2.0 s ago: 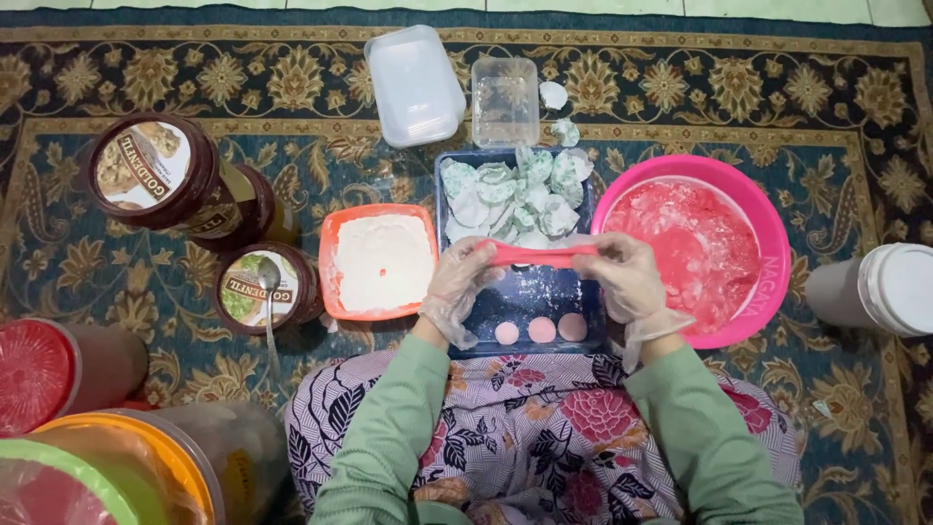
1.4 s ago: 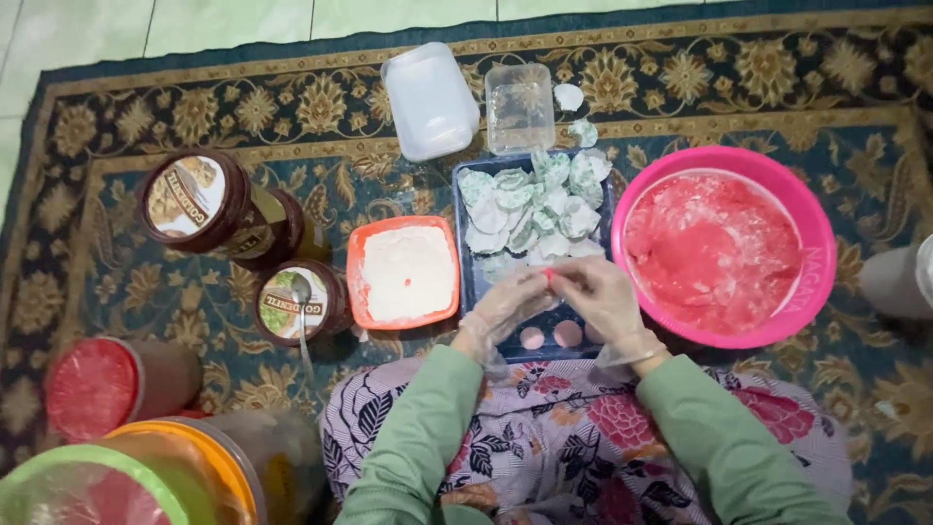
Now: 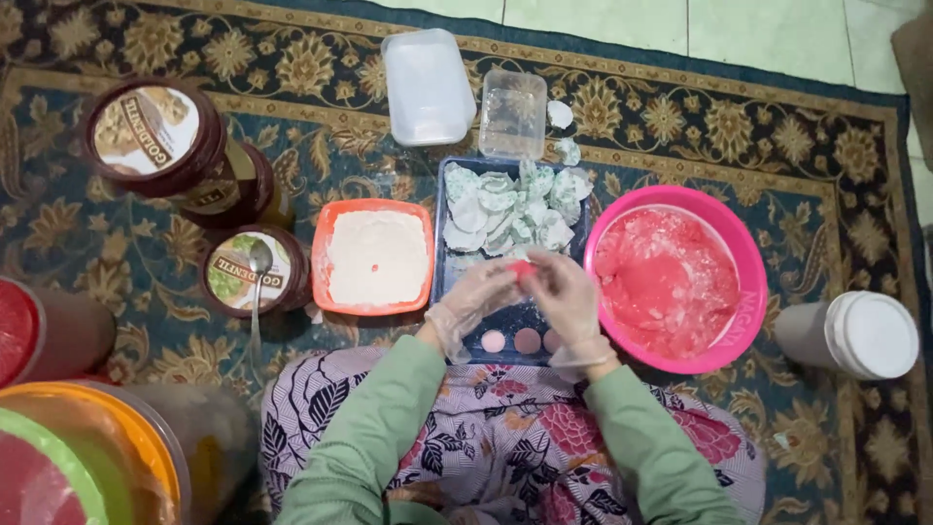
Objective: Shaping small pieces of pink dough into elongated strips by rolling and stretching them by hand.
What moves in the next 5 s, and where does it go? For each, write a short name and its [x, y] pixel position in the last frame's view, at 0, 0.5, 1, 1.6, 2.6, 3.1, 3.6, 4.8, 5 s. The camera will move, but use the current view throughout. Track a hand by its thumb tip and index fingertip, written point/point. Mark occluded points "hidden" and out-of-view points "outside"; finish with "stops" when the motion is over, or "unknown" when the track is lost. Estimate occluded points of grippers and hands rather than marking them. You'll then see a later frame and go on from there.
left hand: [520, 269]/[523, 261] [526, 279]/[521, 269] [504, 260]/[501, 253] [494, 251]/[500, 249] [521, 273]/[515, 269] [510, 265]/[511, 263] [494, 252]/[500, 254] [511, 264]/[508, 260] [503, 256]/[503, 253]
right hand: [521, 274]/[526, 253] [503, 292]/[504, 268] [533, 278]/[545, 264] [564, 255]/[566, 230] [503, 294]/[513, 269] [554, 269]/[569, 252] [579, 248]/[579, 239] [541, 279]/[552, 257] [564, 263]/[578, 247]

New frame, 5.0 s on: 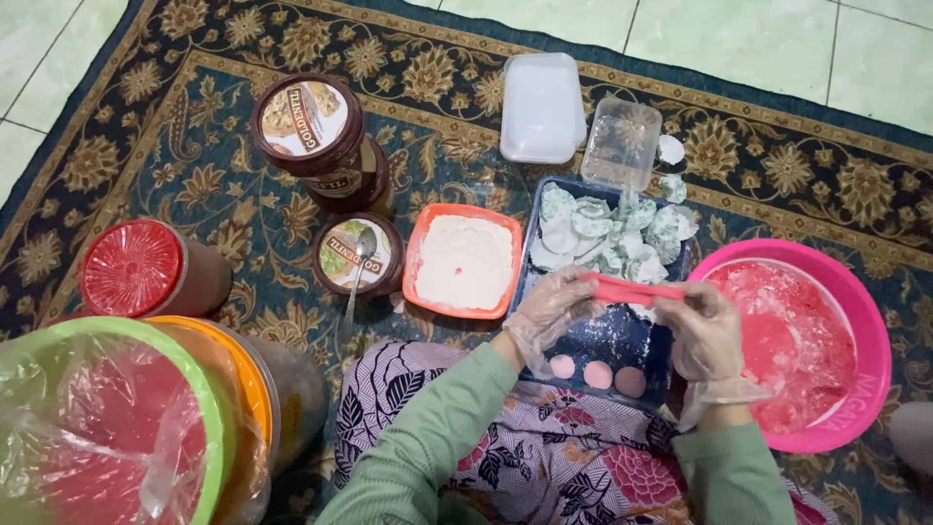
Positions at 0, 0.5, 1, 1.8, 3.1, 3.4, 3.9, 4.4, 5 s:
piece of pink dough: [630, 292] [625, 280] [615, 304] [627, 288] [610, 300] [620, 295] [626, 284] [615, 313] [617, 301]
left hand: [597, 283]/[596, 279] [596, 277]/[600, 273] [623, 297]/[616, 294] [594, 278]/[588, 276] [613, 301]/[607, 291] [601, 289]/[599, 279] [589, 276]/[589, 271] [614, 304]/[614, 303] [609, 292]/[602, 289]
right hand: [660, 302]/[679, 288] [662, 292]/[686, 257] [599, 320]/[620, 280] [671, 293]/[687, 290] [611, 312]/[625, 296] [641, 304]/[654, 289] [680, 280]/[676, 266] [594, 322]/[638, 269] [630, 313]/[640, 296]

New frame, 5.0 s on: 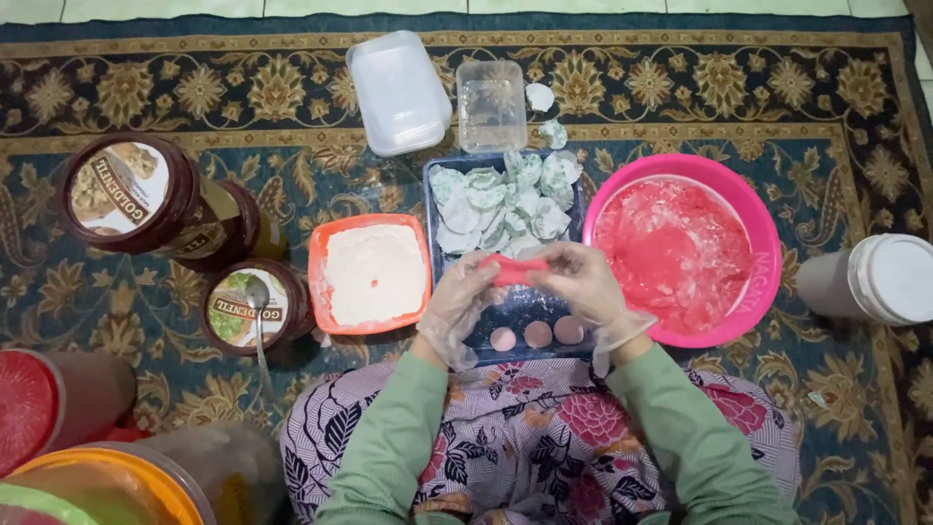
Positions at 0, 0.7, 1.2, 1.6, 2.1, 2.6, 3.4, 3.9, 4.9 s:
piece of pink dough: [513, 270] [527, 247] [516, 275] [515, 271] [525, 253] [512, 275] [511, 270] [524, 254] [519, 274]
left hand: [503, 264]/[498, 261] [494, 254]/[501, 248] [518, 266]/[517, 264] [511, 267]/[506, 263] [486, 252]/[489, 251] [517, 266]/[516, 263] [503, 263]/[497, 261] [489, 249]/[492, 250] [508, 267]/[515, 271]
right hand: [526, 277]/[532, 258] [555, 246]/[566, 208] [500, 306]/[507, 247] [519, 279]/[527, 259] [555, 248]/[566, 213] [504, 298]/[516, 245] [524, 278]/[525, 260] [549, 250]/[559, 230] [506, 284]/[510, 256]

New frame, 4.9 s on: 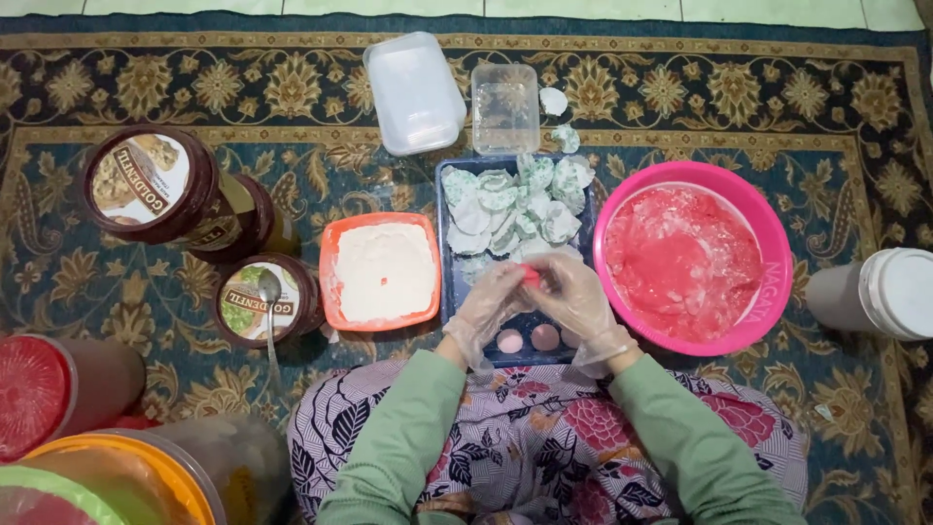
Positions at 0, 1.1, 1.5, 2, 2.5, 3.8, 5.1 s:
piece of pink dough: [531, 276] [538, 255] [524, 273] [524, 273] [531, 260] [539, 247] [521, 275]
left hand: [519, 268]/[526, 272] [514, 256]/[520, 255] [515, 261]/[519, 268] [521, 262]/[517, 264] [487, 249]/[490, 250] [489, 245]/[493, 244] [534, 273]/[527, 262]
right hand: [518, 285]/[523, 257] [570, 246]/[570, 218] [523, 294]/[544, 238] [536, 277]/[537, 264] [565, 259]/[573, 243] [578, 247]/[591, 224] [521, 285]/[525, 263]

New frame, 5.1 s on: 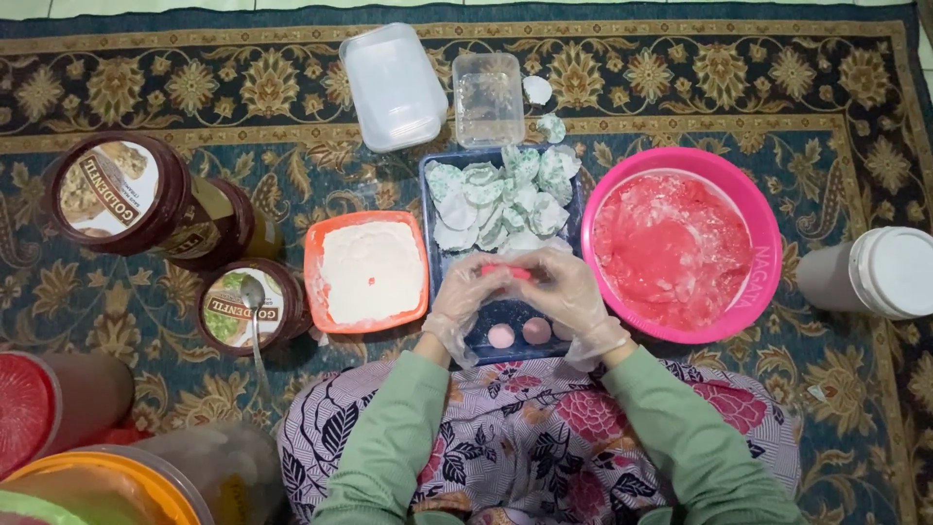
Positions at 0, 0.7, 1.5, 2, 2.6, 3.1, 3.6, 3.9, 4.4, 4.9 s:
piece of pink dough: [506, 271] [525, 241] [517, 254] [511, 262] [524, 237] [535, 249] [517, 265] [515, 266] [527, 242] [534, 247]
left hand: [519, 268]/[512, 258] [460, 240]/[455, 238] [497, 278]/[518, 261] [512, 267]/[508, 246] [464, 241]/[460, 230] [500, 239]/[516, 231] [508, 259]/[516, 247] [516, 267]/[512, 252] [473, 244]/[470, 236] [474, 239]/[503, 239]
right hand: [506, 282]/[509, 259] [590, 226]/[598, 214] [503, 289]/[503, 270] [522, 266]/[521, 241] [592, 219]/[597, 204] [582, 227]/[582, 188] [507, 291]/[532, 212] [522, 272]/[526, 245] [591, 224]/[597, 210] [577, 229]/[577, 201]

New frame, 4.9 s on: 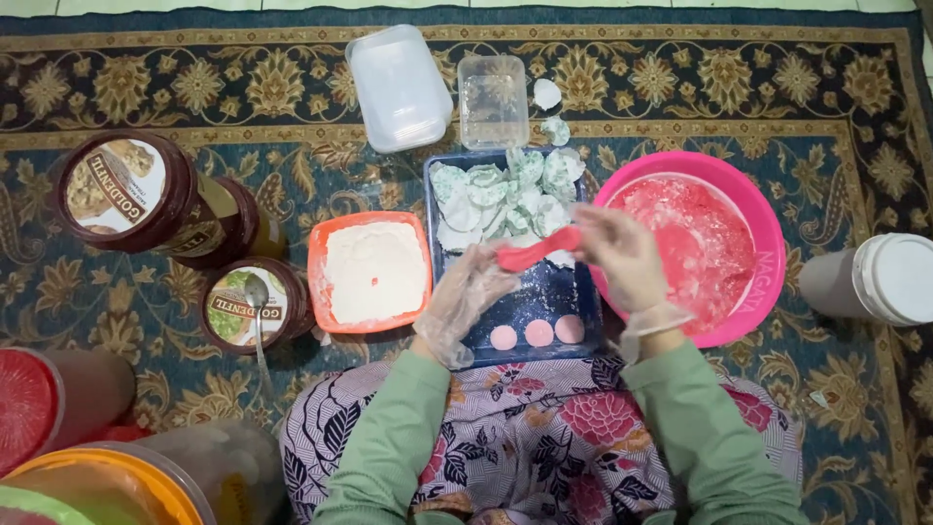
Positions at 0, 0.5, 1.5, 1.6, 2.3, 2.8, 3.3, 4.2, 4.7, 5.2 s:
piece of pink dough: [536, 251] [523, 270] [535, 235] [537, 244] [520, 265] [525, 244] [532, 251] [514, 267] [525, 241] [532, 272]
left hand: [476, 242]/[506, 242] [499, 258]/[512, 250] [469, 237]/[477, 233] [482, 233]/[499, 233] [522, 273]/[513, 253] [481, 250]/[472, 235] [500, 242]/[513, 232] [509, 263]/[503, 251] [472, 244]/[469, 234] [512, 253]/[531, 250]
right hand: [580, 233]/[580, 205] [512, 288]/[526, 229] [621, 207]/[602, 188] [595, 225]/[591, 194] [522, 277]/[526, 237] [584, 233]/[592, 221] [566, 240]/[573, 216] [529, 268]/[531, 250] [595, 226]/[599, 214] [521, 272]/[529, 235]

